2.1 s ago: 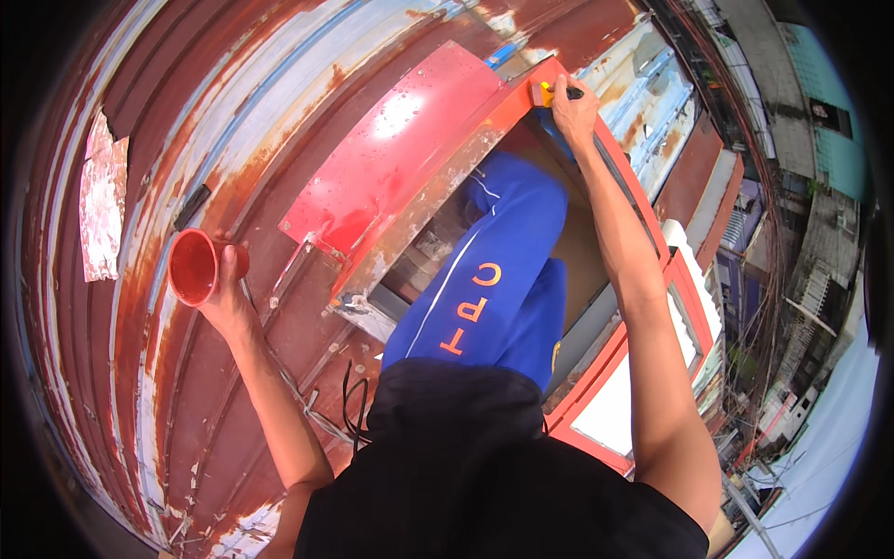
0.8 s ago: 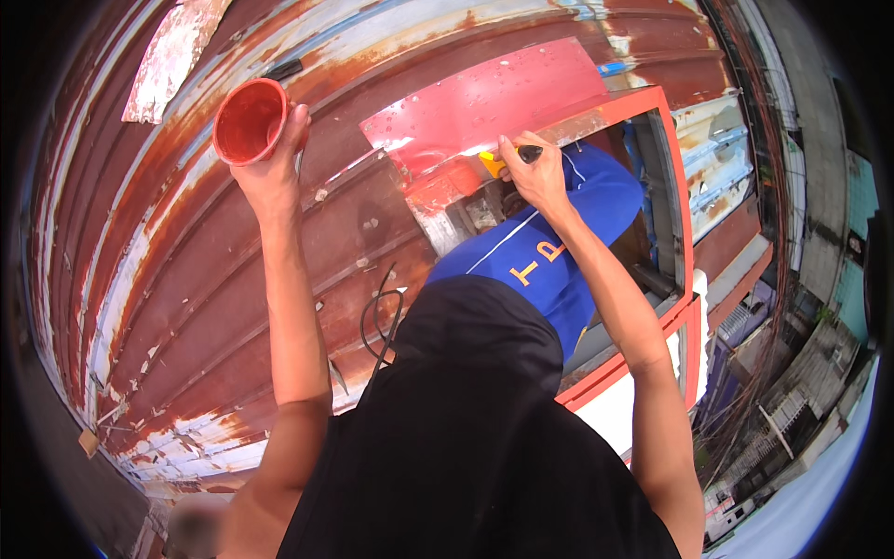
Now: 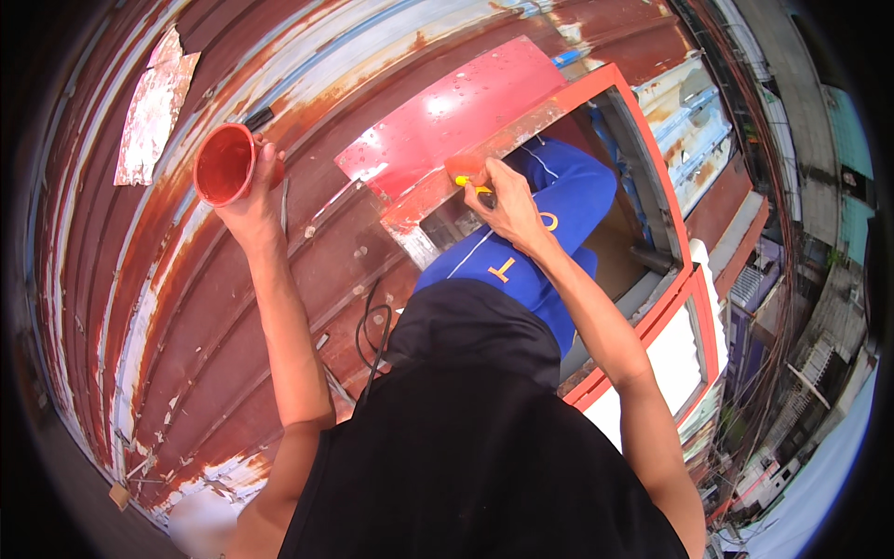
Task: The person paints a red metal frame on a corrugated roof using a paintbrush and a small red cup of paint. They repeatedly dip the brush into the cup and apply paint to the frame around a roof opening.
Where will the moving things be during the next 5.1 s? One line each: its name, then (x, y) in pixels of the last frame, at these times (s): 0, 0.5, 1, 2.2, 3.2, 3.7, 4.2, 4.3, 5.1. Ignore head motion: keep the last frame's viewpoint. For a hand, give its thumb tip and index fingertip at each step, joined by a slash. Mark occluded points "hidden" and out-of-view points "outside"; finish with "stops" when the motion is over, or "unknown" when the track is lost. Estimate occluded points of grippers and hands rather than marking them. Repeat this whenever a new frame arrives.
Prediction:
small red paint cup: (232, 165) (229, 161) (246, 146) (279, 114) (461, 38) (665, 73) (713, 124) (721, 131) (793, 227)
yellow-handled paintbrush: (467, 180) (529, 155) (531, 133) (567, 120) (662, 325) (573, 377) (564, 365) (563, 367) (557, 364)
left hand: (270, 144)/(239, 131) (267, 137)/(235, 125) (286, 128)/(253, 114) (322, 106)/(292, 87) (504, 58)/(482, 23) (674, 106)/(671, 76) (713, 152)/(712, 129) (719, 159)/(719, 136) (779, 253)/(791, 221)
right hand: (473, 186)/(488, 180) (541, 157)/(550, 155) (537, 148)/(545, 143) (566, 122)/(576, 120) (666, 345)/(661, 339) (571, 385)/(570, 378) (554, 363)/(559, 364) stops

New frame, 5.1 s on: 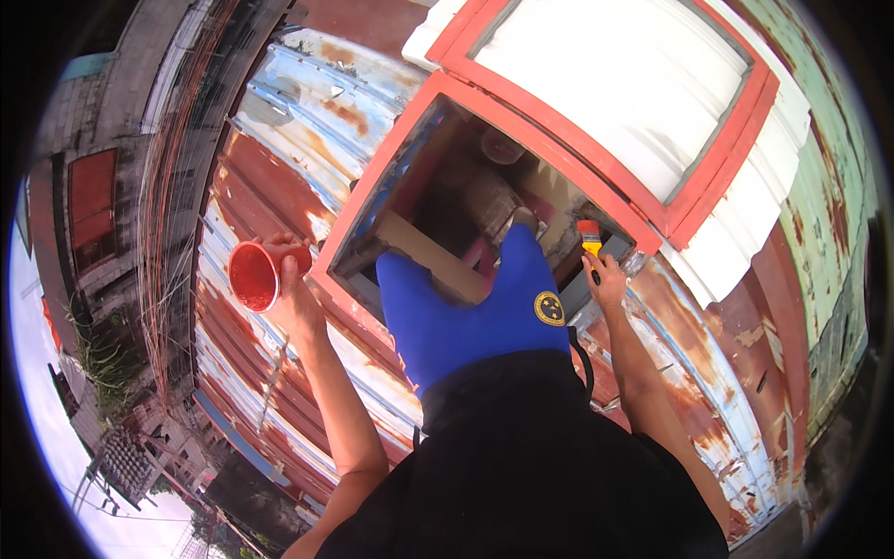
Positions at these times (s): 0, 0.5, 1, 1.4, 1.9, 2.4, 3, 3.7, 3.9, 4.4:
small red paint cup: (263, 273) (276, 234) (293, 229) (304, 211) (340, 192) (363, 177) (336, 224) (515, 156) (519, 149) (608, 207)
yellow-handled paintbrush: (592, 247) (592, 248) (589, 248) (591, 254) (593, 252) (594, 251) (595, 251) (601, 254) (649, 254) (732, 281)
left hand: (294, 252)/(257, 240) (319, 221)/(276, 195) (353, 218)/(298, 177) (360, 201)/(313, 153) (395, 185)/(345, 140) (422, 171)/(364, 119) (395, 213)/(335, 155) (566, 180)/(527, 117) (560, 177)/(534, 124) (625, 242)/(621, 179)
right hand: (587, 259)/(589, 251) (585, 260)/(588, 254) (583, 261)/(587, 256) (587, 267)/(590, 261) (589, 264)/(593, 261) (588, 263)/(593, 259) (590, 262)/(595, 259) (600, 267)/(599, 261) (664, 267)/(653, 257) (767, 291)/(721, 270)

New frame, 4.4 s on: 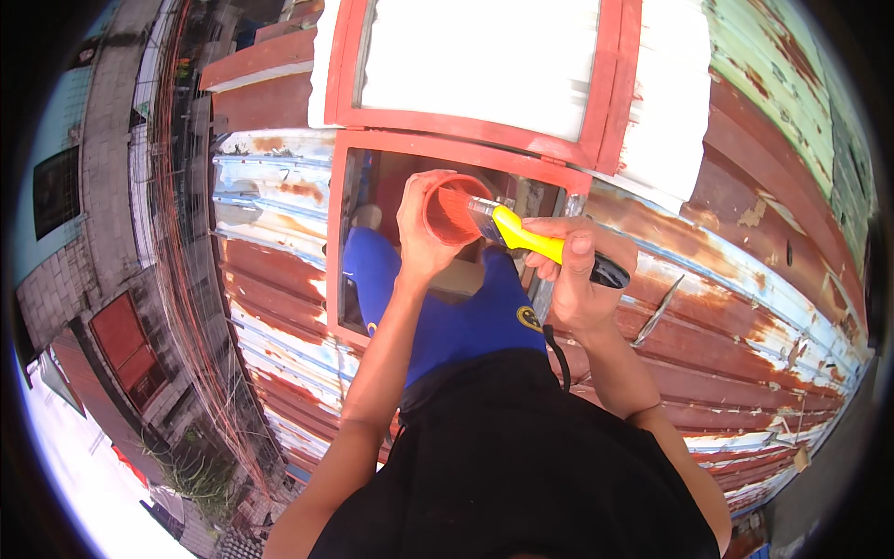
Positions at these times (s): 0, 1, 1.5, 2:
small red paint cup: (453, 208) (469, 220) (477, 207) (497, 178)
yellow-handled paintbrush: (528, 239) (547, 243) (630, 266) (612, 224)
left hand: (487, 225)/(452, 180) (494, 236)/(475, 194) (501, 224)/(487, 187) (520, 201)/(511, 162)
right hand: (567, 231)/(531, 227) (618, 223)/(559, 239) (658, 283)/(640, 270) (626, 239)/(617, 229)

